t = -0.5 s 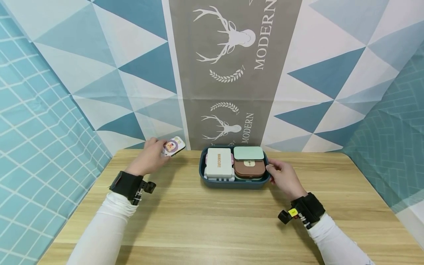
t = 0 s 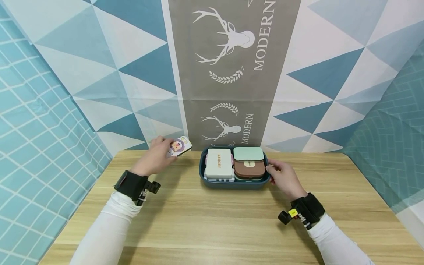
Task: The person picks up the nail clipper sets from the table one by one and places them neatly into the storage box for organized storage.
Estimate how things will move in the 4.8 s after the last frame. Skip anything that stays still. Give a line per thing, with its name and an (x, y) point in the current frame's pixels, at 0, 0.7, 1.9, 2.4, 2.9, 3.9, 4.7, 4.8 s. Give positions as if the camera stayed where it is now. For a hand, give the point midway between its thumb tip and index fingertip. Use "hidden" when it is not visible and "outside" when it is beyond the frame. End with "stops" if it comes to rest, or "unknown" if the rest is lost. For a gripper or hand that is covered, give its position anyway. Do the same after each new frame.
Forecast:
white nail clipper case with purple cartoon print: (179, 146) (189, 145) (216, 145) (230, 150) (244, 156) (252, 165) (253, 168) (253, 168)
left hand: (170, 150) (180, 148) (209, 149) (224, 153) (237, 158) (247, 166) stops

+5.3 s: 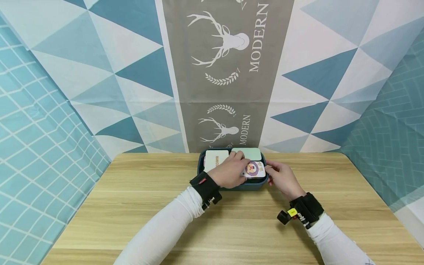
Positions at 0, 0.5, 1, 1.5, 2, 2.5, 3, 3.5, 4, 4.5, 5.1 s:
left hand: (246, 171) (246, 171) (246, 170) (245, 170) (244, 169) (239, 162) (231, 157) (225, 155) (216, 155) (210, 155) (202, 156)

